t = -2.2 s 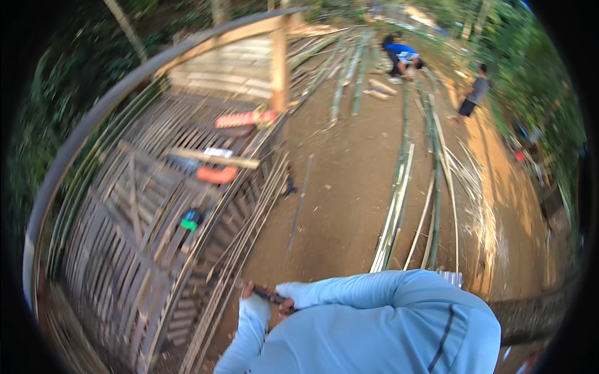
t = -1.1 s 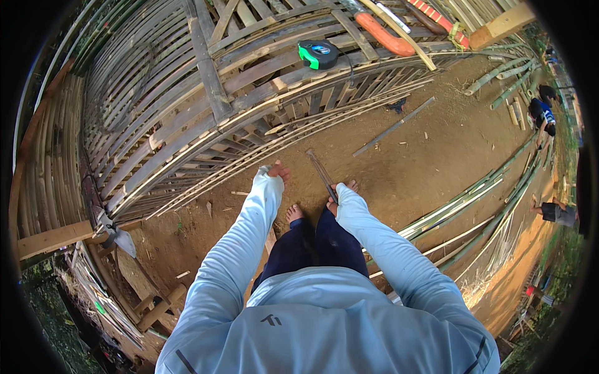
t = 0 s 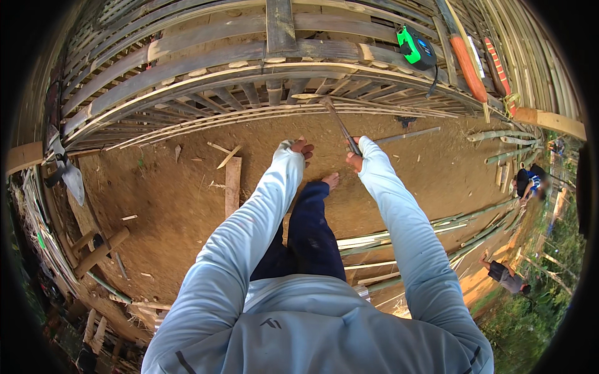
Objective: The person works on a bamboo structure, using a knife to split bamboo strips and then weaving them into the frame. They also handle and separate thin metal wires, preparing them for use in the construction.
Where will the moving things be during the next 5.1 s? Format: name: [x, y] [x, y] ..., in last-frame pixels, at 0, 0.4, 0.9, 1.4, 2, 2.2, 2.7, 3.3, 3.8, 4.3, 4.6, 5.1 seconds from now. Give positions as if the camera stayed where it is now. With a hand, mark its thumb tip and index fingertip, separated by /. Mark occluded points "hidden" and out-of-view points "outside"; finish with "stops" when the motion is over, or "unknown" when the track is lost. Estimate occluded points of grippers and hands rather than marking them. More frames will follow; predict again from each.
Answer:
long metal pincers: [343, 128] [343, 129] [343, 129] [344, 135] [347, 135] [348, 130] [350, 127] [351, 135] [361, 139] [350, 119] [354, 136] [365, 141]
left hand: [303, 137]/[305, 141] [324, 127]/[325, 129] [342, 126]/[340, 130] [346, 128]/[335, 127] [348, 128]/[337, 126] [351, 129]/[340, 127] [353, 129]/[348, 130] [346, 104]/[350, 122] [354, 105]/[352, 121] [361, 110]/[361, 123] [357, 110]/[359, 124] [356, 105]/[355, 125]
right hand: [351, 157]/[349, 145] [348, 157]/[349, 148] [354, 157]/[350, 146] [350, 160]/[348, 148] [351, 156]/[351, 146] [359, 154]/[357, 145] [359, 138]/[362, 147] [347, 166]/[351, 161] [362, 173]/[372, 147] [362, 162]/[366, 164] [347, 170]/[353, 167] [362, 145]/[362, 149]

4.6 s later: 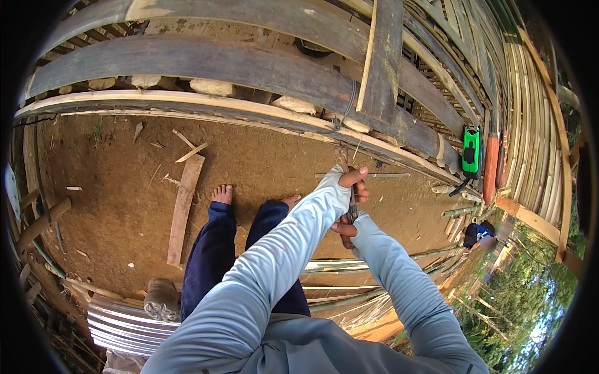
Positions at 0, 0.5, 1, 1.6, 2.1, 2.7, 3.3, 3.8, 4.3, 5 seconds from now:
long metal pincers: [351, 192] [357, 196] [357, 191] [331, 214] [342, 248] [342, 240] [364, 195] hidden hidden [173, 228]
left hand: [364, 166]/[359, 180] [361, 156]/[353, 177] [366, 170]/[359, 183] [340, 197]/[335, 196] [357, 229]/[349, 230] [312, 265]/[310, 255] [263, 277]/[268, 269] [244, 309]/[235, 295] [208, 319]/[203, 311] [260, 261]/[259, 258]
right hand: [333, 226]/[338, 223] [353, 199]/[349, 201] [342, 223]/[341, 221] [317, 237]/[314, 231] [317, 269]/[320, 244] [336, 259]/[341, 244] [365, 217]/[363, 201] [329, 183]/[319, 166] [234, 213]/[223, 193] [183, 239]/[182, 218]

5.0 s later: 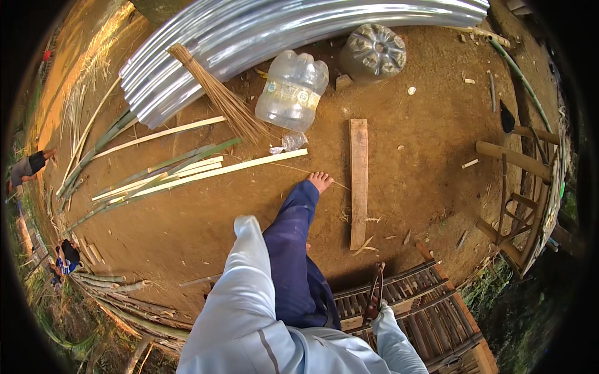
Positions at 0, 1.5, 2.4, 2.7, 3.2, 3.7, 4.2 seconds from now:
long metal pincers: [375, 292] [371, 332] outside outside outside stops
left hand: [260, 198]/[262, 200] [397, 188]/[391, 183] [361, 370]/[363, 364] outside outside outside [405, 369]/[404, 370]
right hand: [369, 307]/[369, 297] [351, 322]/[342, 321] outside outside outside outside outside

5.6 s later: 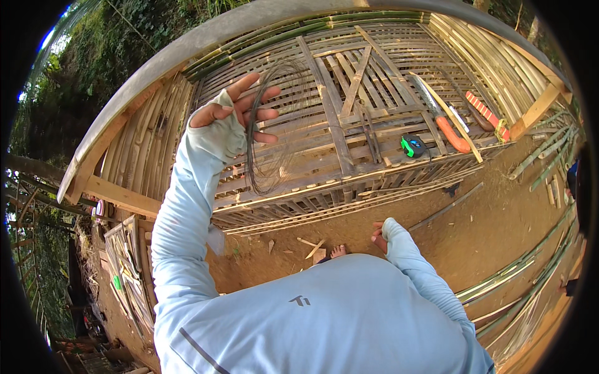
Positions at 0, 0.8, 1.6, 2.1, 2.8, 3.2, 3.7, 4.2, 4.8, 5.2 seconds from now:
coil of thin metal wire: [278, 128] [478, 288] [488, 311] [471, 286] [508, 227] [521, 226] [536, 226] [541, 230] [540, 230] [538, 237]
left hand: [227, 112]/[262, 76] [435, 287]/[466, 191] [460, 328]/[497, 255] [456, 307]/[484, 241] [437, 334]/[452, 309] [437, 333]/[449, 309] [438, 337]/[450, 311] [461, 325]/[475, 286] [474, 278]/[482, 264] [475, 258]/[478, 256]
right hand: [379, 229]/[376, 225] [449, 298]/[447, 266] [468, 305]/[454, 291] [471, 290]/[455, 279] [534, 256]/[525, 243] unknown

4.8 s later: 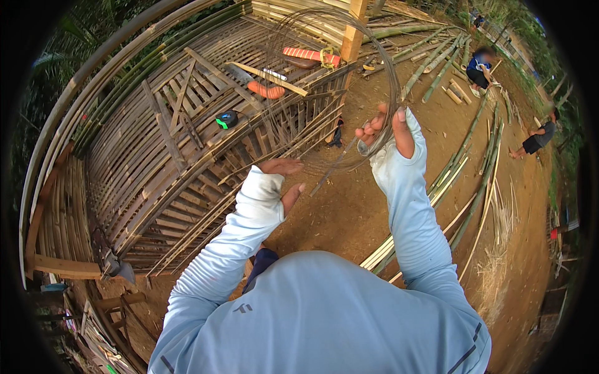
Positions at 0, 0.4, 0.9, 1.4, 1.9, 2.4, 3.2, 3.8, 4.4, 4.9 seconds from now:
coil of thin metal wire: [330, 90] [331, 98] [363, 127] [357, 120] [348, 108] [344, 103] [339, 106] [331, 117] [356, 116] [352, 74]
left hand: [302, 187]/[299, 169] [301, 170]/[301, 166] [299, 173]/[299, 168] [319, 121]/[321, 122] [343, 109]/[345, 106] [329, 92]/[333, 88] [337, 94]/[330, 94] [325, 117]/[333, 107] [270, 97]/[290, 99] [203, 53]/[248, 42]
right hand: [403, 111]/[382, 107] [399, 108]/[381, 103] [390, 113]/[374, 101] [371, 101]/[362, 84] [357, 97]/[356, 77] [360, 92]/[357, 69] [343, 114]/[350, 73] [325, 143]/[352, 90] [301, 204]/[332, 141] [350, 202]/[366, 170]

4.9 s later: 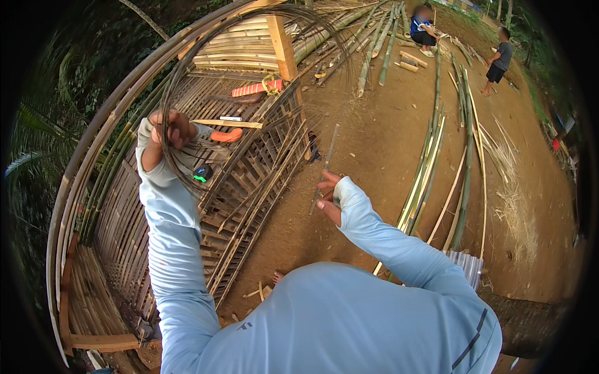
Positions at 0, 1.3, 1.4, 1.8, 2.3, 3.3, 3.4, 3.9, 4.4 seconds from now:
coil of thin metal wire: [257, 103] [220, 99] [219, 98] [211, 92] [209, 85] [208, 79] [207, 81] [192, 78] [204, 61]
left hand: [148, 136]/[175, 115] [103, 150]/[124, 124] [99, 154]/[120, 127] [92, 163]/[111, 136] [84, 170]/[102, 141] [93, 173]/[112, 131] [95, 171]/[114, 128] [107, 157]/[124, 118] [136, 104]/[157, 83]
right hand: [322, 204]/[325, 172] [344, 187]/[351, 162] [343, 187]/[352, 163] [348, 186]/[355, 161] [348, 186]/[355, 163] [394, 101]/[394, 88] [390, 96]/[390, 84] [369, 91]/[365, 73] [330, 137]/[352, 82]

